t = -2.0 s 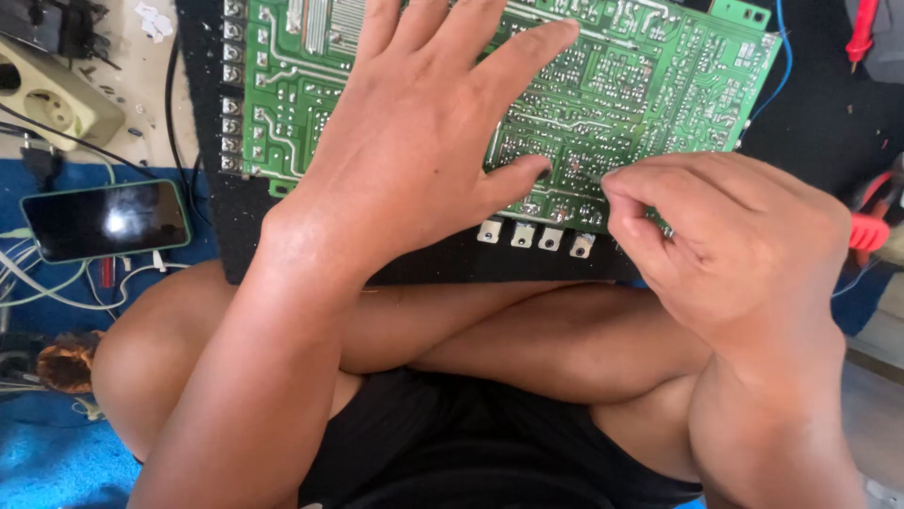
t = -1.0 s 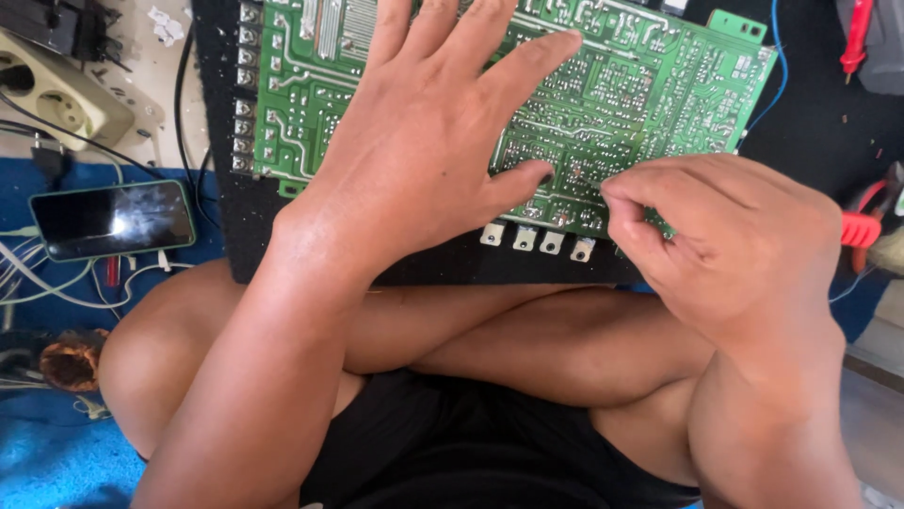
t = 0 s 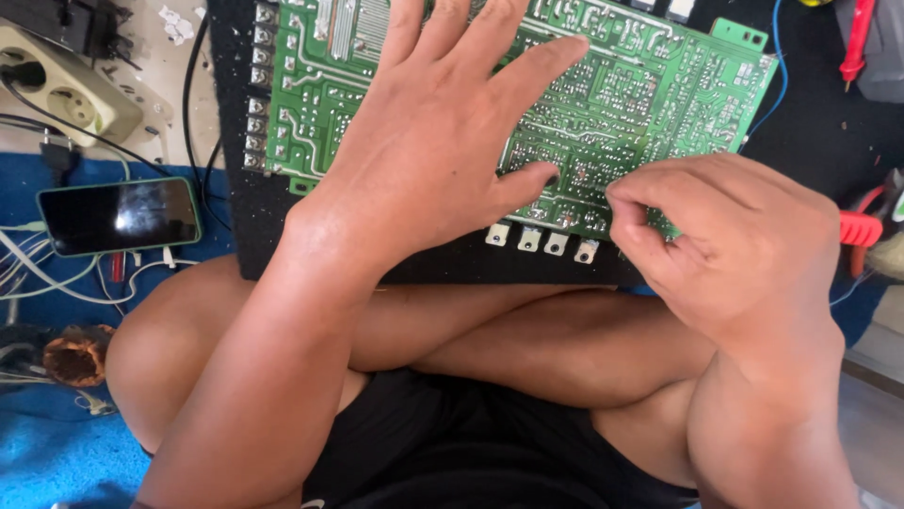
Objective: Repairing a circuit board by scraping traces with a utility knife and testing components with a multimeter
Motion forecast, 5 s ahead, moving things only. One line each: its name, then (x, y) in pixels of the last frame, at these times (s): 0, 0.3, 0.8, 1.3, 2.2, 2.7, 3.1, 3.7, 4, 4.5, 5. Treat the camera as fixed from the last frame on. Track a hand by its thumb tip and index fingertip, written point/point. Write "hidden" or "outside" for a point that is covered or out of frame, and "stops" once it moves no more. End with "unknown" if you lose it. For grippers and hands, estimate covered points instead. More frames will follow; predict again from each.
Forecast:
red utility knife: (856, 229) (848, 251) (847, 252) (846, 247) (844, 246) (842, 248) (841, 245) (840, 242) stops
right hand: (639, 195)/(629, 195) (636, 194)/(629, 182) (639, 193)/(631, 183) (636, 197)/(622, 190) (634, 195)/(622, 189) (632, 197)/(624, 190) (633, 201)/(619, 191) (631, 200)/(619, 194) (631, 199)/(618, 193) (630, 201)/(620, 198) (625, 207)/(615, 204)

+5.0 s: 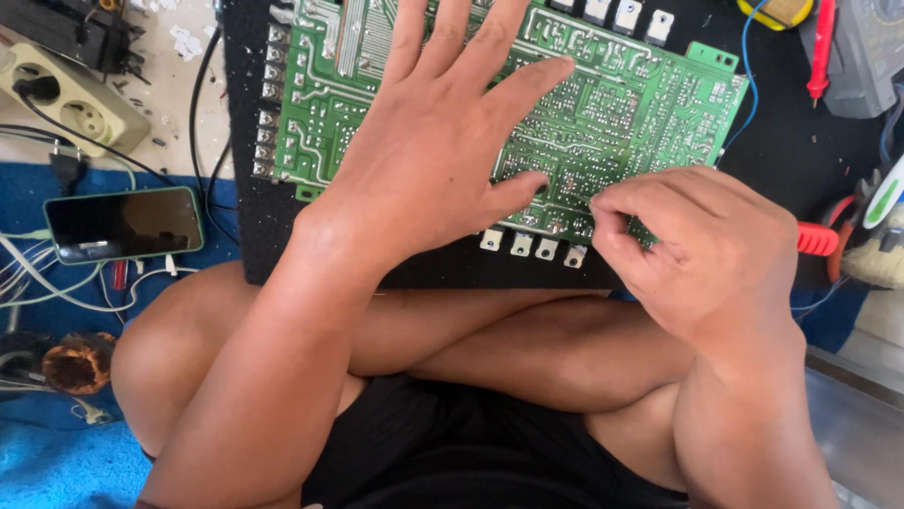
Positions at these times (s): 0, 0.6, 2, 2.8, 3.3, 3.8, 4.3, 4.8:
right hand: (615, 213)/(606, 210) (619, 214)/(611, 201) (615, 211)/(609, 201) (618, 212)/(610, 203) (620, 210)/(612, 201) (616, 192)/(609, 191) (613, 204)/(607, 198) (614, 200)/(610, 196)

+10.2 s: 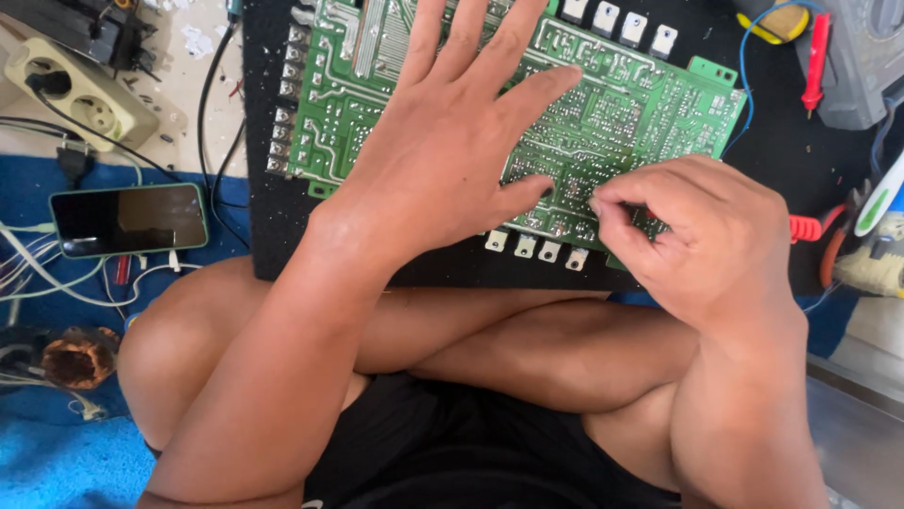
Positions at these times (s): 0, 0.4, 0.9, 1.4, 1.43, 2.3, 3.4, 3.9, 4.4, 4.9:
red utility knife: (802, 229) (804, 228) (804, 232) (798, 280) (796, 284) (784, 307) (790, 248) (783, 241) (737, 236) (735, 234)
green circuit board: (510, 116) (510, 115) (510, 115) (511, 116) (510, 115) (509, 117) (511, 121) (536, 128) (547, 118) (546, 106)
left hand: (539, 175)/(567, 65) (538, 177)/(567, 66) (537, 176)/(566, 68) (538, 177)/(565, 69) (538, 177)/(565, 70) (537, 176)/(563, 68) (482, 23)/outside (401, 20)/outside (640, 178)/(690, 124) (635, 191)/(700, 153)
right hand: (612, 205)/(609, 196) (613, 205)/(609, 202) (615, 207)/(609, 200) (616, 205)/(616, 185) (617, 203)/(616, 187) (608, 207)/(609, 193) (769, 179)/(781, 170) (763, 172)/(784, 163) (675, 211)/(692, 194) (669, 231)/(677, 194)

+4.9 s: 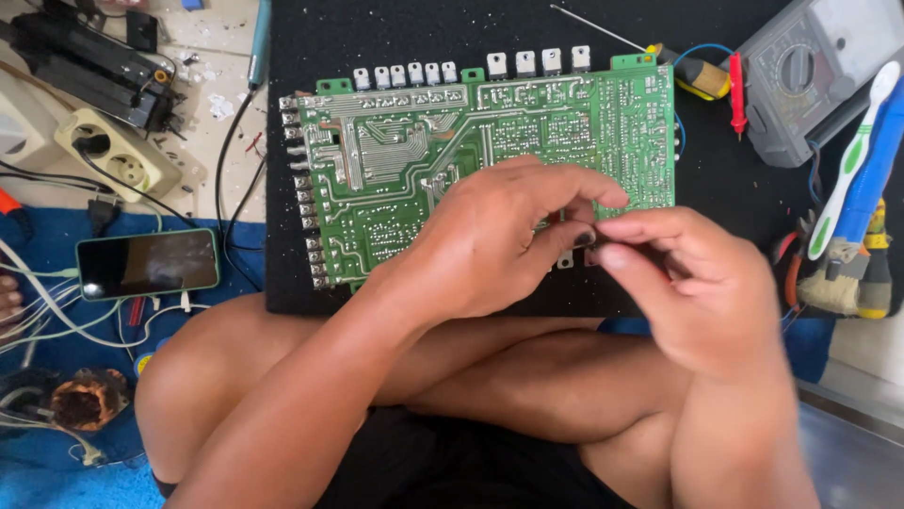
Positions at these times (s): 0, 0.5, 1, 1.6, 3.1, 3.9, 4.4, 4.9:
red utility knife: (664, 262) (760, 304) (746, 280) (748, 277) (742, 270) stops
left hand: (569, 231)/(610, 199) (587, 210)/(603, 168) (526, 174)/(530, 98) (530, 176)/(526, 102) stops
right hand: (612, 263)/(613, 232) (635, 243)/(656, 217) (614, 216)/(629, 208) (606, 217)/(622, 209) (606, 209)/(620, 201) (603, 211)/(615, 201) stops

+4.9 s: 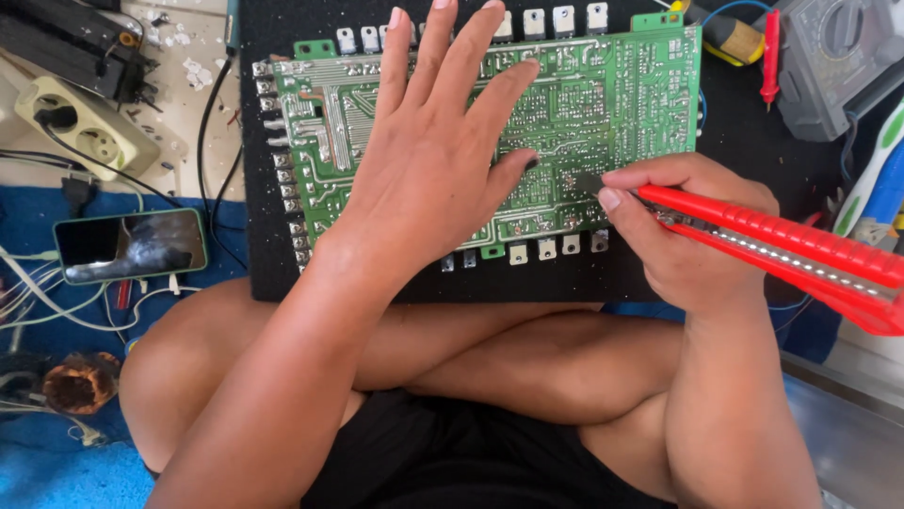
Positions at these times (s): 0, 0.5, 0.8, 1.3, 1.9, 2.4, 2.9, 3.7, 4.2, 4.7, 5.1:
red utility knife: (770, 246) (764, 251) (763, 250) (763, 251) (761, 251) (767, 248) (829, 243) (845, 212) (804, 161) (755, 317) (759, 262)
green circuit board: (486, 146) (486, 148) (485, 148) (486, 149) (484, 147) (485, 147) (486, 139) (482, 160) (476, 166) stops
left hand: (527, 149)/(521, 64) (524, 147)/(522, 65) (526, 149)/(522, 64) (526, 150)/(522, 66) (525, 149)/(521, 66) (527, 149)/(521, 64) (530, 144)/(527, 56) (366, 115)/(255, 26) (230, 23)/outside (293, 34)/outside (361, 93)/(345, 31)
right hand: (609, 191)/(622, 179) (607, 191)/(620, 179) (604, 192)/(619, 183) (605, 193)/(620, 185) (605, 196)/(617, 185) (607, 196)/(621, 185) (682, 150)/(709, 145) (686, 212)/(684, 188) (803, 188)/(796, 145) (762, 214)/(749, 195) (792, 226)/(811, 160)

